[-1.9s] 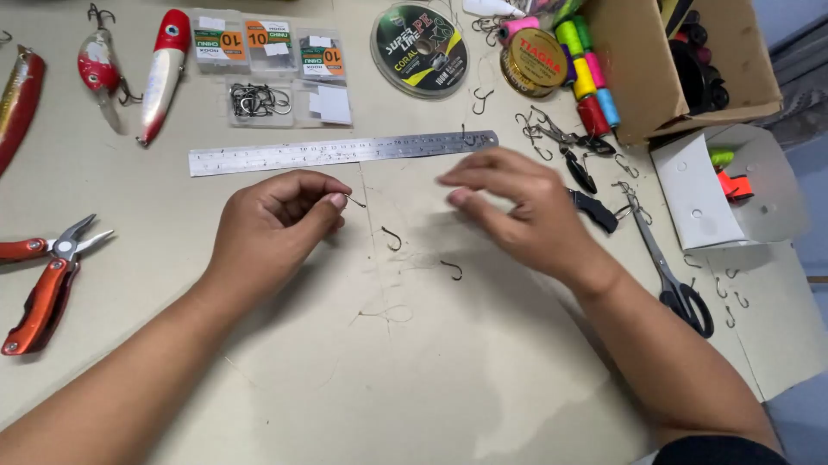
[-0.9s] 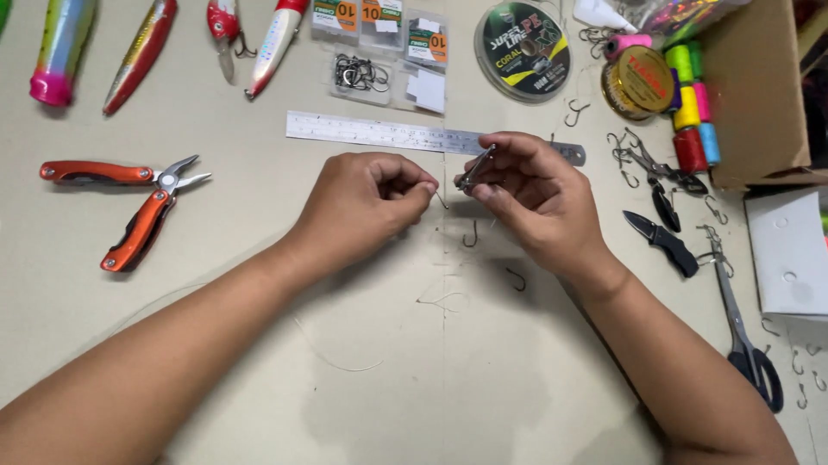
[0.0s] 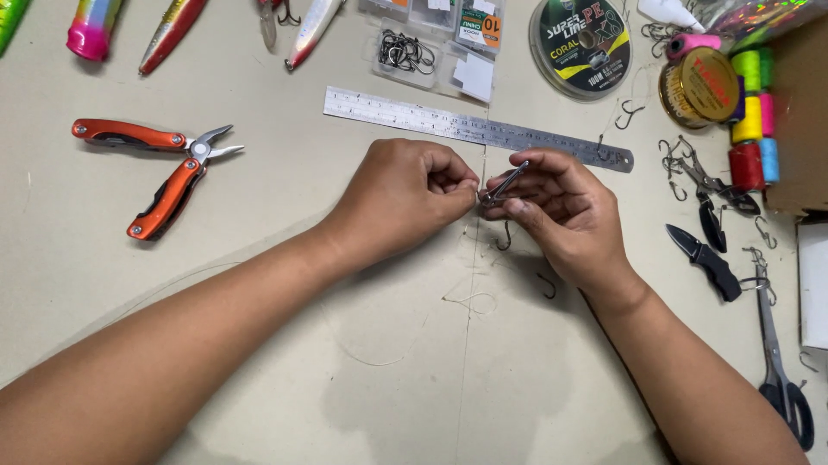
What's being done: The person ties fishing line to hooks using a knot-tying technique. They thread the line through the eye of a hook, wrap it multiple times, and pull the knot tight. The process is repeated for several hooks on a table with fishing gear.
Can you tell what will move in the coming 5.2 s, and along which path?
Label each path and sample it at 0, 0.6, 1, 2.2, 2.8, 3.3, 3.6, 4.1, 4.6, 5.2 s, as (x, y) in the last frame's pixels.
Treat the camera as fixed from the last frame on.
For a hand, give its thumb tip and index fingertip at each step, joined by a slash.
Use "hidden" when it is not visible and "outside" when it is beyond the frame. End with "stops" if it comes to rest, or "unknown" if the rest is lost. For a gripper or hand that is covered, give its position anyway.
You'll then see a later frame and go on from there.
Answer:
metal nail clipper: (502, 185) (502, 189) (503, 188) (720, 217) (667, 321) stops
black fishing hook: (479, 195) (479, 195) (480, 195) (483, 187) (485, 163) (475, 178) (498, 195) (471, 219) (533, 280) (542, 266)
black fishing hook: (505, 236) (505, 236) (505, 236) (505, 236) (505, 236) (505, 236) (521, 248) (527, 256) (550, 270) (567, 274)
black fishing hook: (549, 285) (549, 285) (549, 285) (549, 285) (549, 285) (543, 288) (540, 290) (555, 287) (585, 293) (642, 321)
thin clear fishing line: (470, 298) (470, 299) (469, 299) (484, 293) (491, 261) (510, 266) (521, 269) (543, 296) (521, 293) (551, 259)
left hand: (466, 186)/(466, 194) (466, 186)/(466, 194) (466, 188)/(466, 195) (473, 176)/(479, 179) (470, 163)/(475, 159) (468, 173)/(480, 171) (488, 191)/(498, 186) (465, 218)/(476, 208) (484, 239)/(487, 222) (475, 234)/(485, 227)
right hand: (514, 205)/(518, 155) (507, 203)/(511, 167) (506, 203)/(512, 166) (713, 220)/(728, 166) (643, 303)/(651, 285) (546, 257)/(539, 248) (580, 288)/(565, 283) (638, 304)/(622, 302) (670, 291)/(653, 283) (655, 284)/(642, 283)

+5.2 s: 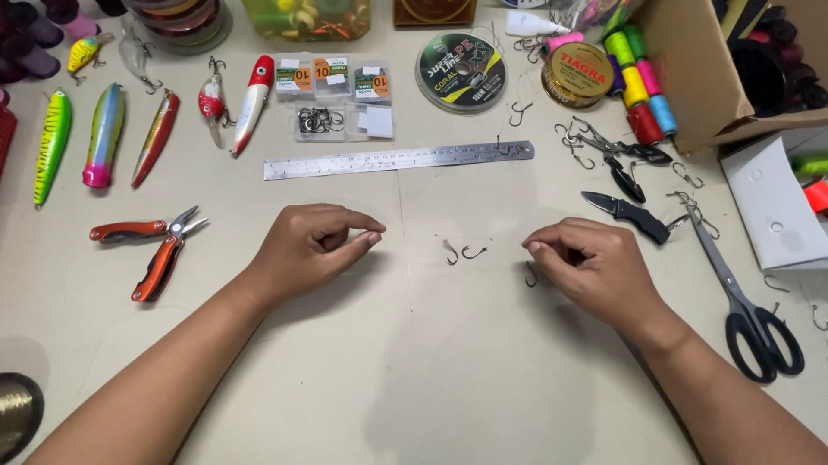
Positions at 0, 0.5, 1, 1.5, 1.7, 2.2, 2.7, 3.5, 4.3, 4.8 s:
metal nail clipper: (525, 266) (525, 266) (525, 266) (525, 266) (525, 266) (525, 266) (525, 266) (525, 266) (525, 266) (326, 188)
black fishing hook: (452, 252) (429, 253) (429, 253) (426, 250) (425, 249) (422, 258) (407, 254) (410, 258) (407, 250) (407, 250)
black fishing hook: (474, 253) (461, 250) (461, 250) hidden hidden hidden (453, 263) hidden (456, 253) (456, 253)
black fishing hook: (532, 274) (506, 273) stops
thin clear fishing line: (440, 242) (416, 241) hidden hidden hidden hidden hidden hidden (384, 242) (371, 231)
left hand: (371, 237)/(378, 230) (379, 215)/(386, 211) (388, 236)/(395, 236) (382, 226)/(387, 229) (380, 222)/(388, 226) (380, 217)/(381, 229) (360, 205)/(371, 191) (385, 212)/(397, 213) (353, 186)/(386, 203) (351, 168)/(343, 229)
right hand: (534, 241)/(526, 243) (524, 216)/(518, 190) (411, 202)/(406, 221) (394, 240)/(399, 254) (400, 259)/(414, 232) (391, 232)/(372, 183) (405, 212)/(371, 190) (355, 245)/(345, 222) (537, 248)/(532, 202) (367, 195)/(358, 151)

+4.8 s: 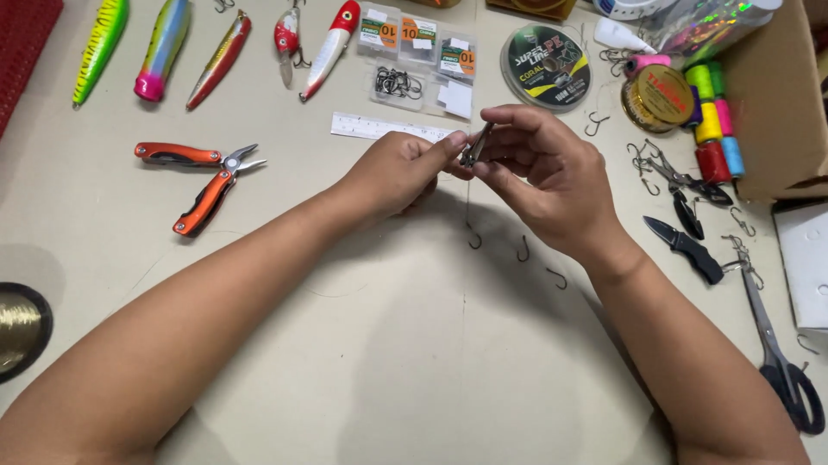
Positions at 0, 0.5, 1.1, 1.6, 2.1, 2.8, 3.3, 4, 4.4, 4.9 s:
metal nail clipper: (476, 146) (466, 149) (457, 156) (454, 159) (453, 161) (454, 164) (459, 161) (674, 204) (653, 285) (653, 285)
black fishing hook: (558, 278) (558, 278) (558, 278) (558, 278) (558, 278) (558, 278) (558, 278) (558, 278) (558, 278) (549, 263)
thin clear fishing line: (467, 207) (461, 206) (459, 204) (456, 207) (454, 204) (455, 205) (456, 205) (499, 226) (509, 227) (514, 230)
left hand: (464, 135)/(434, 199) (464, 133)/(455, 196) (460, 127)/(417, 185) (461, 130)/(406, 180) (461, 130)/(409, 184) (462, 134)/(408, 185) (464, 132)/(408, 186) (457, 148)/(474, 169) (449, 167)/(476, 152) (444, 172)/(465, 130)
right hand: (482, 167)/(487, 117) (474, 170)/(482, 125) (468, 172)/(472, 133) (462, 171)/(469, 135) (464, 168)/(465, 137) (461, 165)/(465, 150) (464, 163)/(466, 155) (674, 198)/(680, 149) (645, 246)/(662, 220) (542, 231)/(533, 223)

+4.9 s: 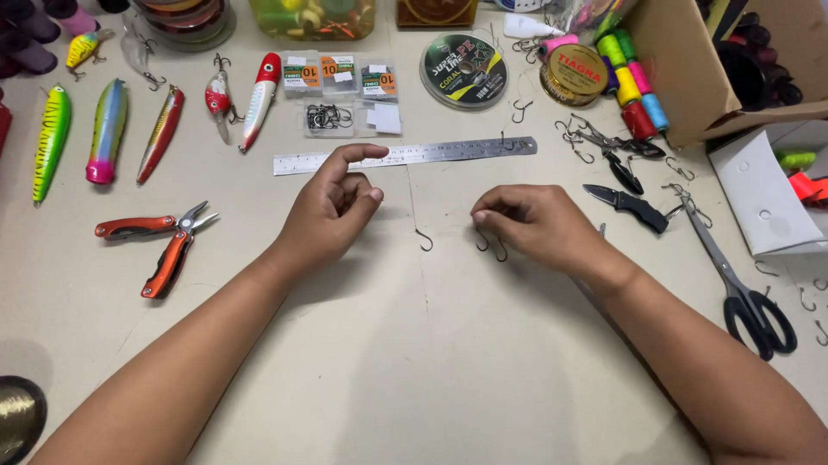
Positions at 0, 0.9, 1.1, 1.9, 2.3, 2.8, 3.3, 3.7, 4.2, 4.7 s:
black fishing hook: (426, 240) (443, 236) (443, 236) (456, 194) (475, 247) (476, 285) stops
black fishing hook: (483, 240) (490, 240) (490, 240) (502, 189) (517, 262) (524, 284) (524, 284) (524, 284) hidden hidden
black fishing hook: (501, 251) (549, 249) (543, 253) (534, 198) (560, 265) (569, 297) hidden hidden hidden hidden
thin clear fishing line: (450, 229) (472, 230) (469, 231) (496, 178) (518, 245) (504, 279) (437, 250) (430, 238) (411, 217) (423, 224)
left hand: (373, 192)/(383, 151) (396, 210)/(400, 206) (395, 212)/(401, 205) (396, 181)/(399, 176) (422, 246)/(420, 257) (430, 250)/(431, 247) (418, 252)/(417, 247) (415, 245)/(413, 238) (383, 244)/(384, 232) (158, 223)/(167, 169)
right hand: (478, 224)/(469, 218) (544, 212)/(535, 208) (536, 215)/(530, 210) (591, 184)/(591, 177) (632, 239)/(624, 243) (609, 203)/(653, 146) (418, 205)/(411, 206) (418, 201)/(411, 201) (422, 195)/(419, 193) (421, 196)/(421, 200)

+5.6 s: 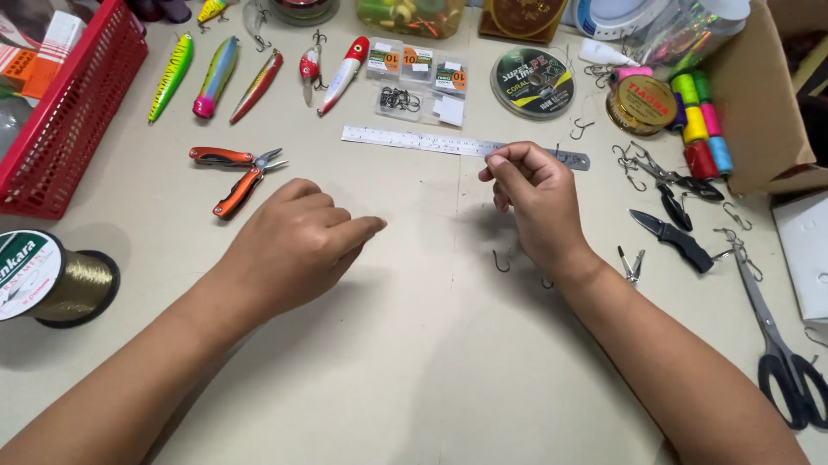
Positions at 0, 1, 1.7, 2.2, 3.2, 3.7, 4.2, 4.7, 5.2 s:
black fishing hook: hidden hidden hidden hidden (430, 181) (421, 186) (421, 188) (422, 189) (429, 199)
thin clear fishing line: (484, 213) (480, 197) (481, 200) (484, 199) (475, 192) (449, 198) (455, 198) (447, 197) (436, 200)
left hand: (358, 220)/(368, 231) (394, 75)/(411, 89) (394, 87)/(400, 99) (399, 69)/(414, 77) (424, 195)/(427, 187) (417, 195)/(422, 189) (414, 198)/(421, 194) (415, 200)/(422, 196) (419, 205)/(423, 193)
right hand: (494, 160)/(490, 165) (488, 162)/(486, 167) (488, 163)/(484, 170) (486, 166)/(484, 174) (485, 175)/(479, 178) (456, 196)/(454, 195) (465, 198)/(464, 196) (455, 199)/(456, 202) (438, 202)/(439, 199)

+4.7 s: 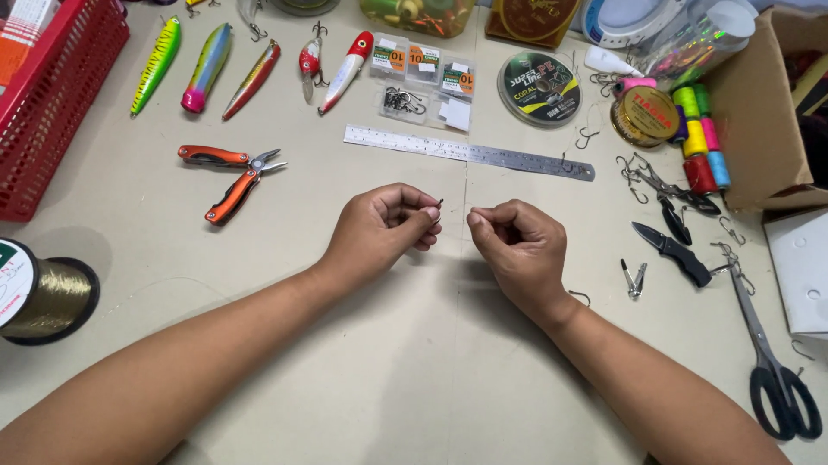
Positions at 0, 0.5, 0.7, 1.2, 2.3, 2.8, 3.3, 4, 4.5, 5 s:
black fishing hook: (581, 297) (581, 297) (581, 297) (581, 297) hidden (567, 282) (571, 289) (570, 291) hidden hidden
black fishing hook: (439, 204) (447, 215) (448, 219) (455, 229) (471, 159) (475, 171) (470, 187) (474, 207) stops
thin clear fishing line: (464, 213) (455, 217) (455, 219) (458, 232) (478, 225) (483, 225) (482, 234) stops
left hand: (431, 215)/(437, 210) (438, 222)/(440, 208) (439, 223)/(436, 193) (450, 231)/(449, 197) (472, 161)/(483, 140) (468, 184)/(478, 175) (466, 203)/(473, 198) (470, 221)/(471, 218) stops
right hand: (473, 216)/(474, 218) (457, 219)/(457, 216) (460, 219)/(458, 209) (461, 224)/(457, 223) (481, 161)/(477, 154) (483, 162)/(478, 159) (479, 182)/(471, 180) (488, 202)/(480, 191) (481, 194)/(477, 175) (484, 189)/(479, 172)

